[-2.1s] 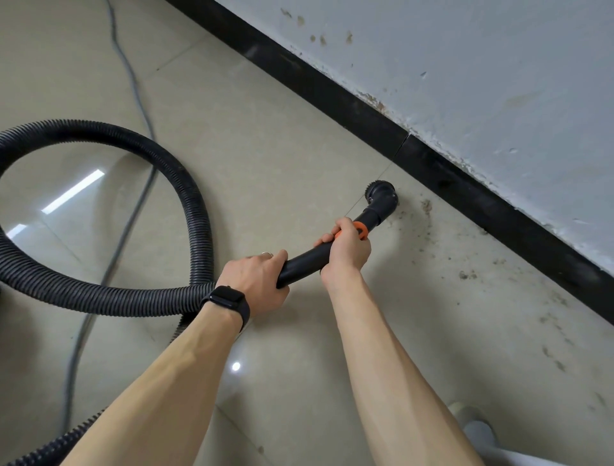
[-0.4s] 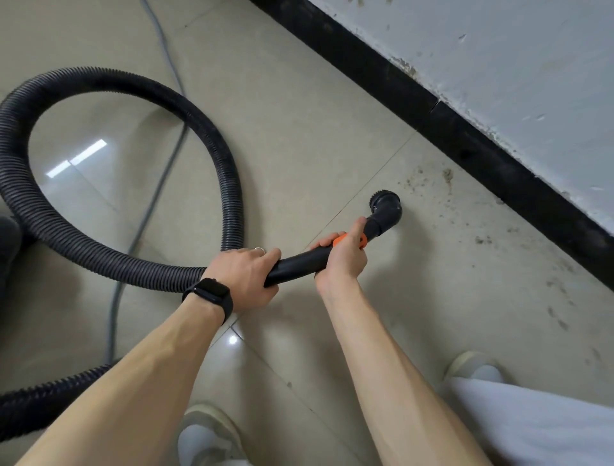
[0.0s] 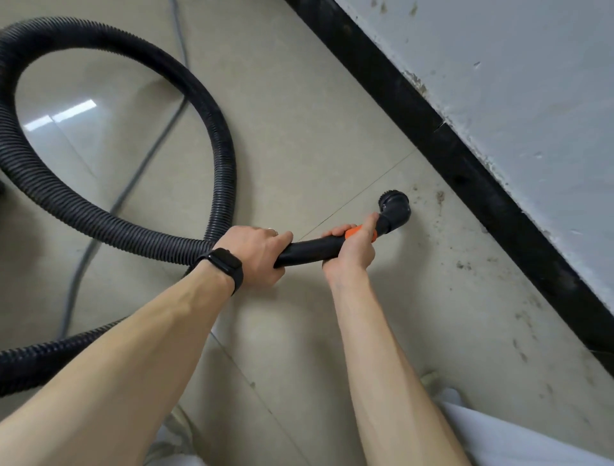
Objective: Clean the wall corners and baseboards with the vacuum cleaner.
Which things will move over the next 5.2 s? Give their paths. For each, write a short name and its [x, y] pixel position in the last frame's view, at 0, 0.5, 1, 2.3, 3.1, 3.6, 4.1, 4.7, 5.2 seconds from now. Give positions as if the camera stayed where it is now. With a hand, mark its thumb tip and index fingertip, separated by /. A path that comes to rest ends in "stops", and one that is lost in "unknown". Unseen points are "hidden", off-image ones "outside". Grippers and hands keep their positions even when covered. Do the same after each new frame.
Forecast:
black vacuum hose with wand and brush nozzle: [301, 253] [327, 239] [349, 229] [303, 246] [306, 259] [323, 251] [341, 245] [358, 238] [357, 224]
left hand: [282, 259]/[279, 246] [306, 246]/[303, 234] [332, 236]/[327, 224] [286, 261]/[281, 247] [289, 267]/[285, 255] [305, 260]/[302, 247] [324, 253]/[321, 240] [343, 247]/[340, 234] [344, 236]/[338, 226]
right hand: [366, 210]/[348, 233] [387, 198]/[371, 220] [406, 186]/[390, 209] [355, 208]/[353, 223] [368, 224]/[355, 237] [384, 217]/[371, 229] [401, 209]/[387, 222] [416, 200]/[402, 214] [409, 178]/[401, 194]

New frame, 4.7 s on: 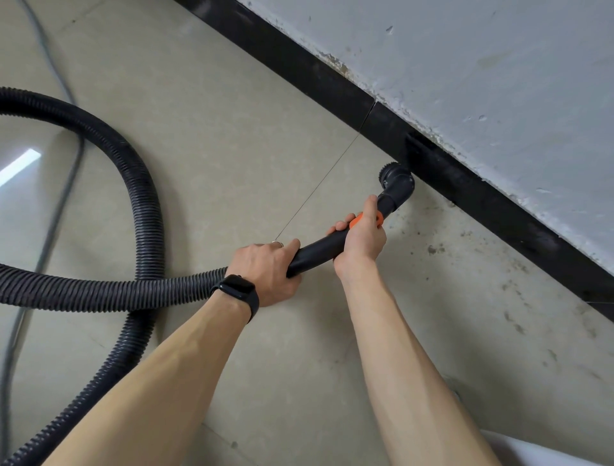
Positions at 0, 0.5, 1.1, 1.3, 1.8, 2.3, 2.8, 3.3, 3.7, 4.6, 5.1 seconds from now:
black vacuum hose with wand and brush nozzle: [310, 256] [306, 240] [265, 305] [260, 340] [283, 318] [308, 300] [325, 283] [339, 263] [324, 253] [266, 363] [251, 337]
left hand: [297, 269]/[288, 257] [295, 257]/[285, 248] [249, 323]/[242, 308] [240, 357]/[236, 339] [260, 333]/[256, 317] [286, 314]/[281, 298] [303, 296]/[297, 284] [320, 277]/[311, 267] [309, 272]/[301, 262] [238, 375]/[237, 354] [228, 360]/[224, 344]
right hand: [364, 197]/[353, 216] [350, 175]/[346, 194] [309, 253]/[312, 262] [308, 290]/[313, 298] [328, 268]/[331, 279] [347, 251]/[351, 263] [360, 232]/[363, 244] [371, 214]/[374, 225] [353, 199]/[356, 207] [331, 331]/[334, 342] [333, 292]/[329, 299]

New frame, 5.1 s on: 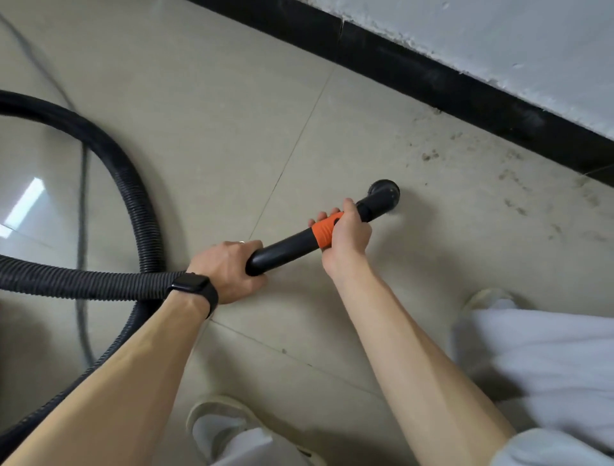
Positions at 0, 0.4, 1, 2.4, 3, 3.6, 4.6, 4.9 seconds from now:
black vacuum hose with wand and brush nozzle: [276, 255] [261, 291] [231, 290] [319, 236] [346, 211] [375, 194] [342, 231] [346, 248]
left hand: [261, 276]/[254, 264] [238, 305]/[233, 289] [202, 301]/[203, 285] [297, 259]/[292, 253] [326, 229]/[322, 223] [353, 210]/[349, 199] [327, 251]/[323, 244] [328, 264]/[324, 256]
right hand: [339, 203]/[336, 210] [335, 260]/[326, 270] [311, 265]/[296, 278] [369, 182]/[363, 193] [376, 149]/[365, 170] [401, 132]/[395, 157] [377, 179]/[378, 192] [382, 202]/[382, 213]

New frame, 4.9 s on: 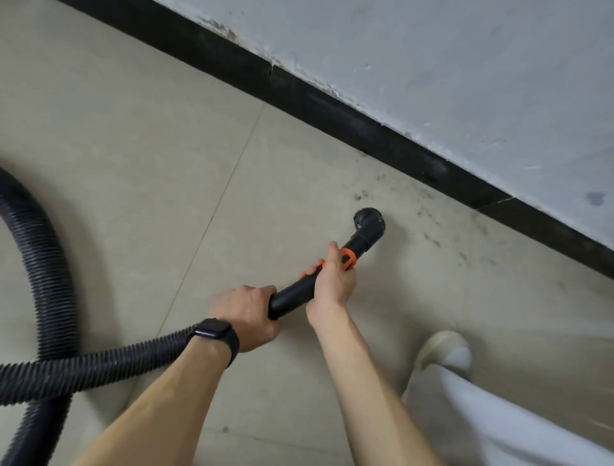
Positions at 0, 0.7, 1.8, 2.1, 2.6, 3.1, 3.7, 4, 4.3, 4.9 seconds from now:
black vacuum hose with wand and brush nozzle: [291, 298] [295, 257] [296, 235] [289, 246] [258, 301] [293, 274] [312, 257] [319, 250] [328, 242] [300, 227]
left hand: [273, 318]/[267, 310] [280, 281]/[277, 271] [290, 260]/[281, 252] [281, 278]/[271, 269] [236, 320]/[229, 316] [274, 293]/[269, 289] [299, 277]/[292, 270] [306, 269]/[300, 263] [316, 258]/[309, 252] [286, 248]/[279, 242]
right hand: [324, 246]/[325, 257] [327, 201]/[323, 215] [312, 176]/[316, 185] [302, 190]/[309, 198] [300, 254]/[304, 259] [328, 231]/[334, 235] [342, 214]/[350, 219] [344, 206]/[352, 211] [350, 195]/[356, 200] [316, 184]/[323, 183]

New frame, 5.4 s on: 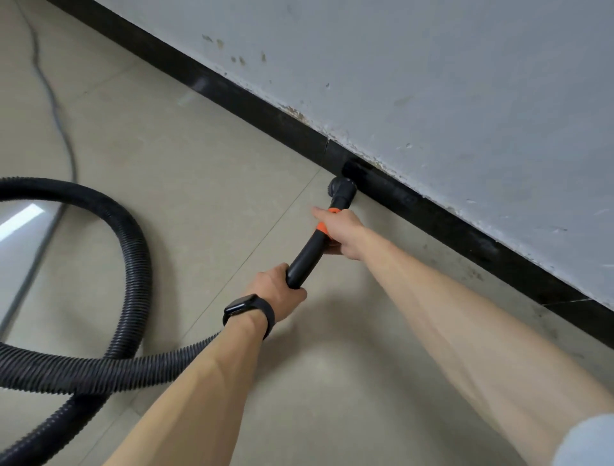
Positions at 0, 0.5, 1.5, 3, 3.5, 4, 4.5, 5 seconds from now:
black vacuum hose with wand and brush nozzle: [305, 262] [331, 312] [382, 304] [347, 369] [350, 360] [400, 406] [353, 351] [389, 314]
left hand: [299, 290]/[290, 284] [303, 359]/[298, 333] [368, 341]/[354, 313] [318, 380]/[325, 368] [333, 392]/[329, 371] [377, 426]/[375, 412] [331, 385]/[332, 376] [377, 361]/[370, 348]
right hand: [310, 210]/[320, 218] [360, 287]/[357, 300] [413, 274]/[404, 281] [399, 347]/[396, 352] [393, 319]/[396, 325] [457, 389]/[457, 392] [400, 326]/[396, 339] [410, 276]/[414, 282]

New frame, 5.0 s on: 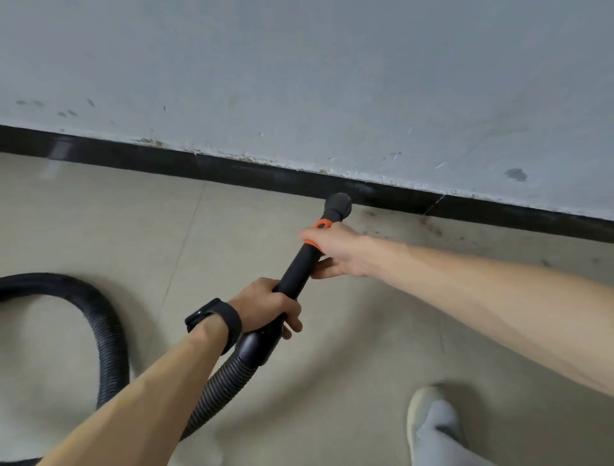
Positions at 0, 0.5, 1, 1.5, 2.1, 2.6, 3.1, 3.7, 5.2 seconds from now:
black vacuum hose with wand and brush nozzle: [295, 276] [331, 290] [326, 342] [333, 323] [336, 288] [305, 280] [254, 273] [311, 343] [334, 284]
left hand: [294, 316]/[291, 310] [332, 330]/[325, 332] [329, 391]/[320, 383] [339, 353]/[334, 347] [339, 309]/[330, 305] [304, 296]/[296, 293] [253, 292]/[245, 289] [304, 366]/[293, 364] [334, 303]/[322, 303]
right hand: [299, 238]/[306, 241] [335, 258]/[343, 262] [331, 286]/[333, 302] [330, 279]/[335, 282] [330, 248]/[336, 251] [306, 243]/[310, 245] [250, 241]/[256, 240] [332, 297]/[339, 300] [337, 248]/[343, 247]

